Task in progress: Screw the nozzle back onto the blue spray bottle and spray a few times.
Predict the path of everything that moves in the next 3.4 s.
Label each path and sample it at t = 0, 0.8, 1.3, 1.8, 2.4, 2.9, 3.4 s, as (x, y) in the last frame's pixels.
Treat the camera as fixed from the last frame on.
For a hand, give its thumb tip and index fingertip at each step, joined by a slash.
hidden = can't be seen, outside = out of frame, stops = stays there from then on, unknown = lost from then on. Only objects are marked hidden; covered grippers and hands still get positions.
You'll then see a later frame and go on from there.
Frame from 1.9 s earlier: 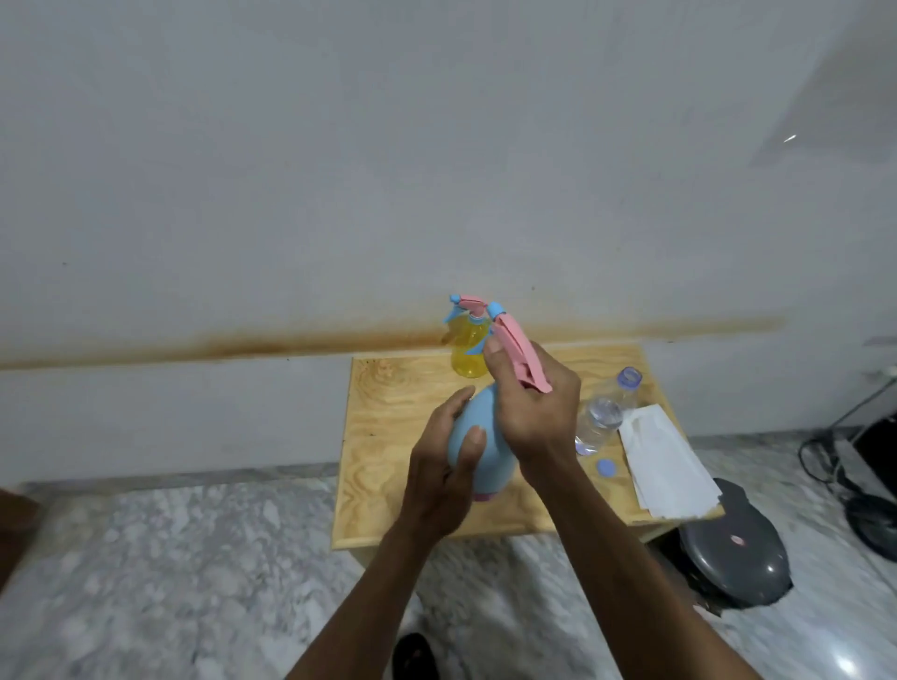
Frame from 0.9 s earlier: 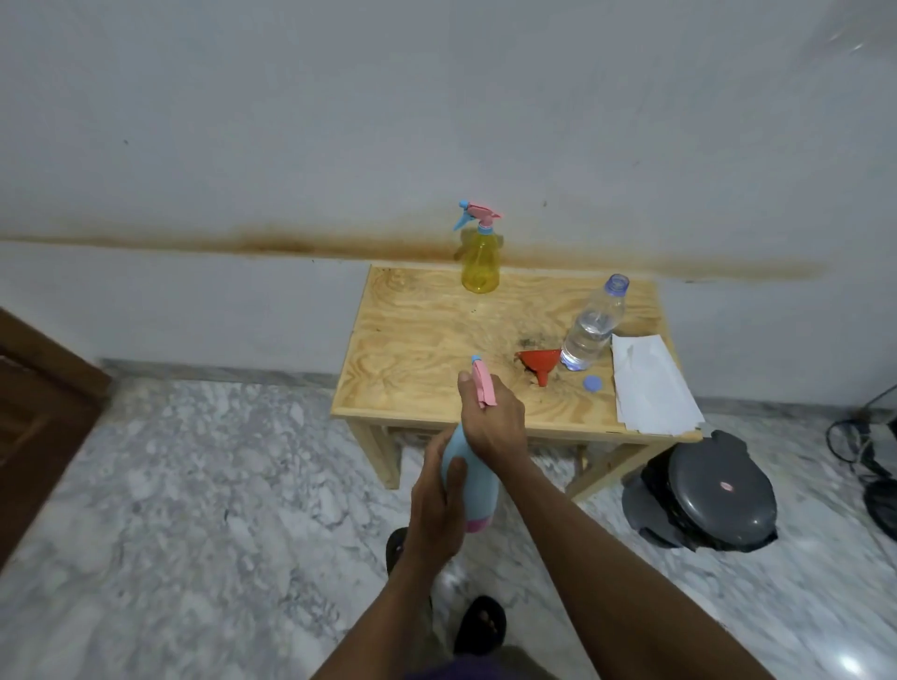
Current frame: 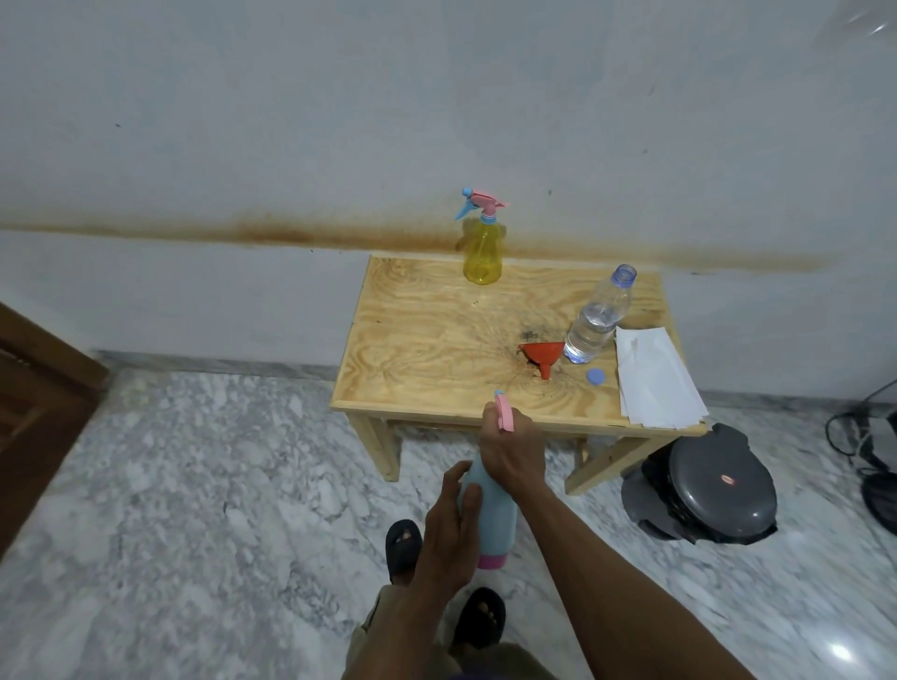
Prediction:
blue spray bottle: (493, 505) (450, 496) (452, 432) (414, 283) (398, 230) (403, 238) (409, 230)
left hand: (476, 478)/(476, 467) (430, 477)/(431, 463) (447, 415)/(444, 398) (423, 287)/(402, 270) (412, 236)/(399, 222) (413, 249)/(401, 234) (415, 245)/(399, 233)
right hand: (494, 406)/(494, 437) (434, 412)/(429, 431) (435, 346)/(442, 371) (407, 249)/(419, 249) (399, 215)/(405, 203) (406, 220)/(412, 208) (415, 225)/(430, 203)

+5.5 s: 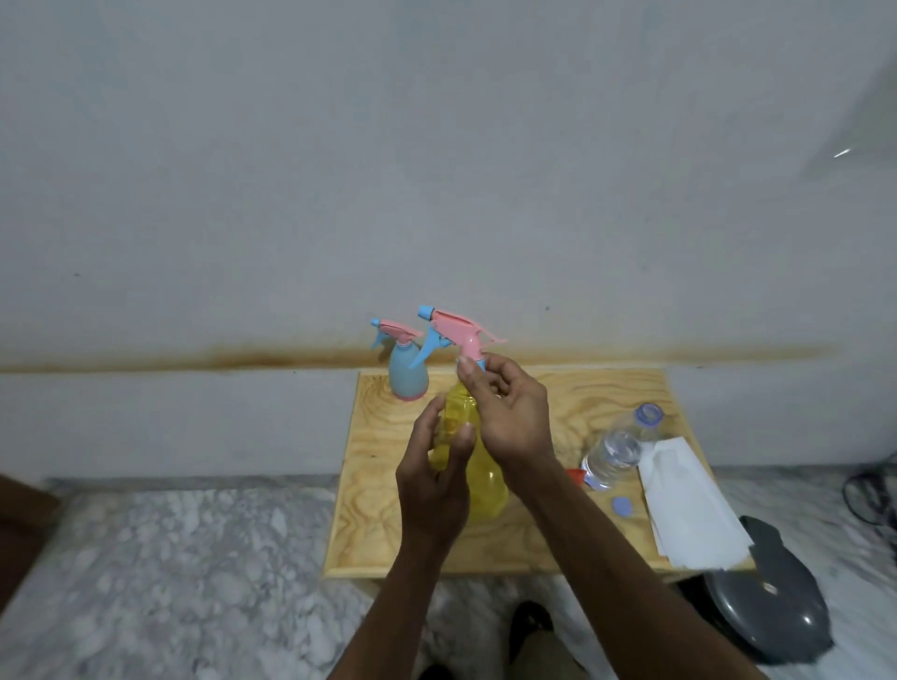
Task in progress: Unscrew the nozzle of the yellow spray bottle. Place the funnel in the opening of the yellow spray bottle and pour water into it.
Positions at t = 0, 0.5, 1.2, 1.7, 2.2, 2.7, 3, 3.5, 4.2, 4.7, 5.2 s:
yellow translucent bottle: (471, 451) (477, 439) (493, 425) (483, 429) (479, 438) (466, 447) (459, 450) (442, 471) (461, 494) (465, 502) (465, 500)
pink and blue spray nozzle: (457, 329) (470, 313) (489, 293) (492, 294) (497, 299) (475, 315) (462, 316) (574, 289) (504, 461) stops
left hand: (464, 426)/(442, 392) (474, 416)/(454, 380) (489, 393)/(470, 359) (474, 394)/(453, 358) (473, 403)/(450, 365) (470, 423)/(444, 381) (479, 442)/(440, 392) (458, 473)/(421, 435) (474, 506)/(449, 470) (479, 514)/(450, 475) (481, 513)/(455, 473)
right hand: (464, 362)/(463, 363) (475, 343)/(486, 344) (493, 327)/(500, 323) (494, 330)/(491, 324) (473, 329)/(471, 334) (462, 345)/(479, 338) (471, 343)/(468, 341) (572, 328)/(575, 323) (513, 475)/(511, 481) (512, 473)/(512, 474) (527, 466)/(525, 464)

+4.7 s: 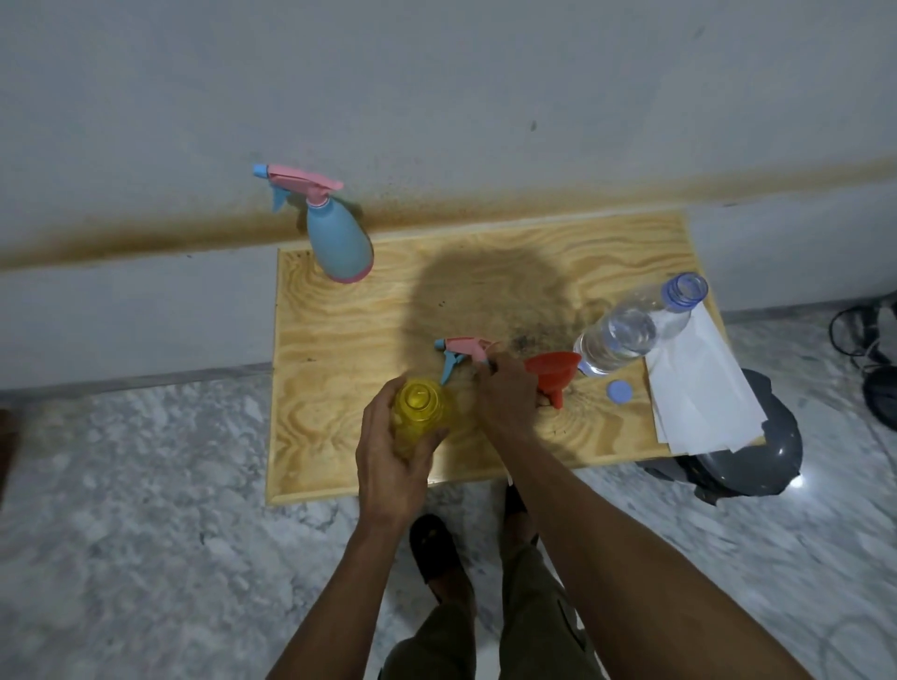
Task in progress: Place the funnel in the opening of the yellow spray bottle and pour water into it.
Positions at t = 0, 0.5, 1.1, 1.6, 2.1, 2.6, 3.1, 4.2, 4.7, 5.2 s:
red funnel: (554, 372) (554, 372) (551, 363) (431, 371) (412, 390) (418, 392) (421, 413) (425, 411) (418, 409) (415, 406)
clear plastic water bottle: (634, 328) (634, 328) (634, 328) (634, 328) (634, 328) (634, 328) (638, 339) (554, 360) (534, 363) (548, 357)
left hand: (443, 427)/(401, 381) (445, 428)/(405, 381) (445, 423)/(395, 375) (437, 422)/(404, 386) (435, 422)/(411, 391) (446, 448)/(385, 387) (471, 422)/(368, 348) (471, 427)/(378, 358) (464, 427)/(376, 352) (466, 420)/(377, 346)
right hand: (487, 361)/(487, 359) (506, 359)/(504, 355) (546, 379)/(555, 382) (457, 406)/(465, 390) (433, 433)/(442, 405) (469, 416)/(481, 372) (606, 350)/(691, 319) (522, 410)/(537, 296) (529, 404)/(505, 303) (535, 391)/(502, 306)

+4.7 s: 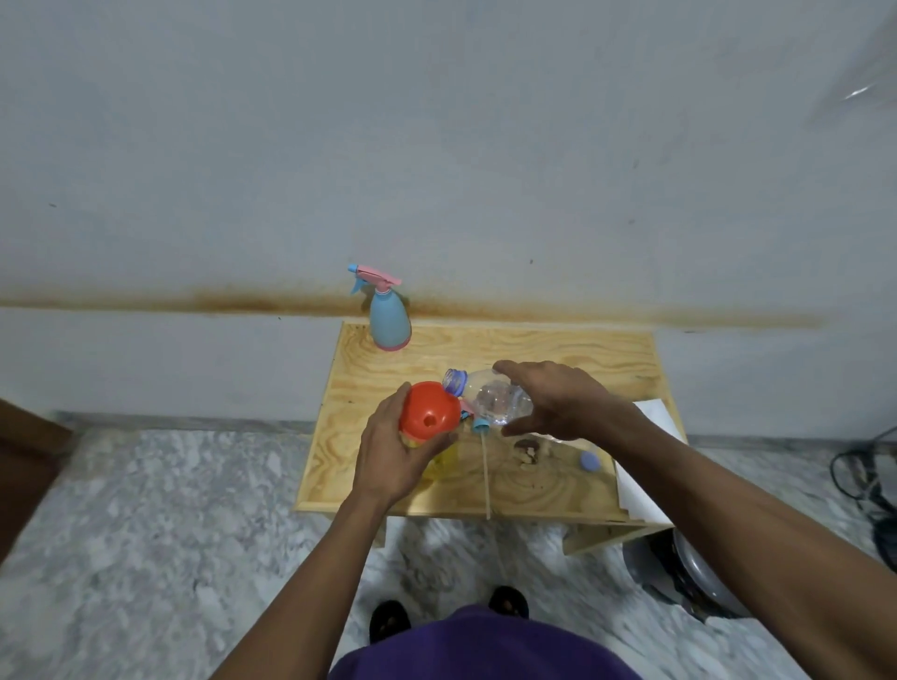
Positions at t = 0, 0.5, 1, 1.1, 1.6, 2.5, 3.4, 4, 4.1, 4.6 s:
red funnel: (429, 411) (429, 407) (429, 408) (430, 408) (430, 409) (430, 410) (426, 412) (425, 414) (424, 415) (422, 378)
clear plastic water bottle: (509, 401) (520, 401) (526, 403) (526, 402) (527, 402) (515, 406) (583, 403) stops
left hand: (456, 433)/(406, 381) (458, 428)/(408, 377) (457, 430)/(408, 378) (455, 430)/(409, 379) (456, 432)/(411, 380) (459, 431)/(407, 380) (457, 435)/(407, 382) (464, 434)/(406, 385) (461, 435)/(405, 385) (456, 397)/(399, 350)
right hand: (502, 426)/(494, 360) (508, 421)/(492, 362) (511, 420)/(489, 361) (512, 419)/(488, 361) (512, 419)/(491, 361) (502, 428)/(488, 368) (561, 403)/(601, 376) (570, 410)/(606, 384) (569, 412)/(605, 384) (572, 415)/(613, 386)

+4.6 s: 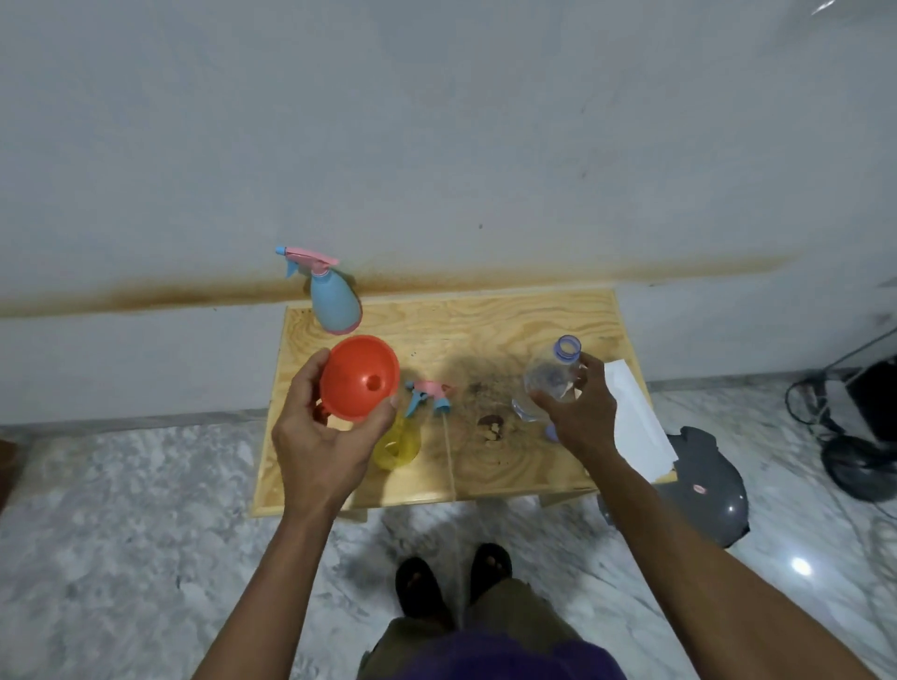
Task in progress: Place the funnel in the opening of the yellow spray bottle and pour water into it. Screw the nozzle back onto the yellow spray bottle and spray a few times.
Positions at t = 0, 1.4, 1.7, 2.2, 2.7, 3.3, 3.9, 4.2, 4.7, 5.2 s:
yellow translucent bottle: (394, 443) (394, 443) (394, 443) (391, 435) (382, 434) (338, 391) (370, 349) (363, 347) stops
pink and blue spray nozzle: (430, 390) (430, 390) (430, 390) (429, 387) (422, 389) (473, 134) (354, 141) (330, 193) (327, 203) (355, 193)
red funnel: (359, 377) (491, 405) stops
left hand: (393, 400)/(328, 350) (510, 389)/(477, 378) (490, 400)/(477, 412) (405, 446)/(357, 416) (398, 430)/(365, 404) (331, 385)/(298, 349) (357, 340)/(326, 289) (342, 327)/(308, 273) (349, 334)/(315, 280) (346, 328)/(310, 272)
right hand: (531, 393)/(572, 358) (546, 399)/(572, 363) (564, 421)/(591, 403) (438, 399)/(431, 393) (431, 393)/(438, 394) (439, 171)/(434, 167) (341, 197)/(362, 169) (321, 247)/(336, 219) (330, 248)/(338, 244) (341, 252)/(342, 233)

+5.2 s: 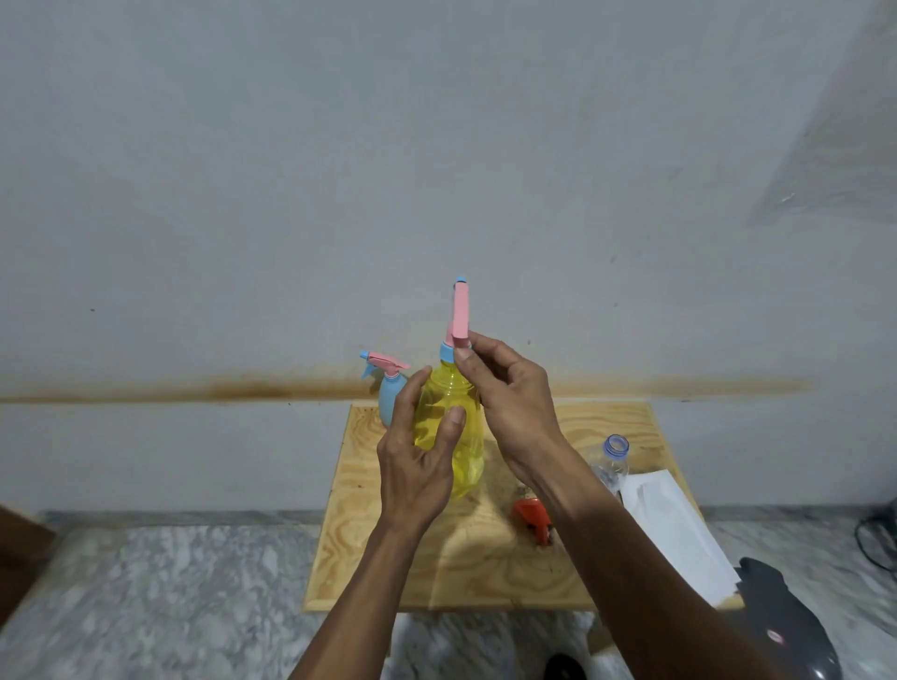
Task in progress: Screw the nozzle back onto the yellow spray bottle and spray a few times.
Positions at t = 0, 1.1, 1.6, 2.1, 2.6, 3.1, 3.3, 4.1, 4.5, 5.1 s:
yellow translucent bottle: (451, 429) (449, 415) (450, 413) (456, 428) (485, 495) (542, 614) outside outside outside outside
pink and blue spray nozzle: (460, 313) (447, 307) (440, 297) (448, 307) (478, 355) (534, 454) (541, 520) (500, 635) (498, 634) (438, 619)
left hand: (456, 406)/(430, 365) (447, 385)/(426, 348) (450, 387)/(428, 349) (459, 403)/(433, 362) (474, 453)/(471, 422) (535, 559)/(524, 518) (547, 643)/(532, 604) outside outside outside
right hand: (455, 351)/(453, 339) (446, 339)/(442, 329) (448, 336)/(442, 334) (453, 341)/(453, 338) (456, 355)/(453, 339) (524, 456)/(511, 472) (534, 524)/(523, 551) (483, 625)/(480, 677) (481, 625)/outside (422, 618)/(426, 662)

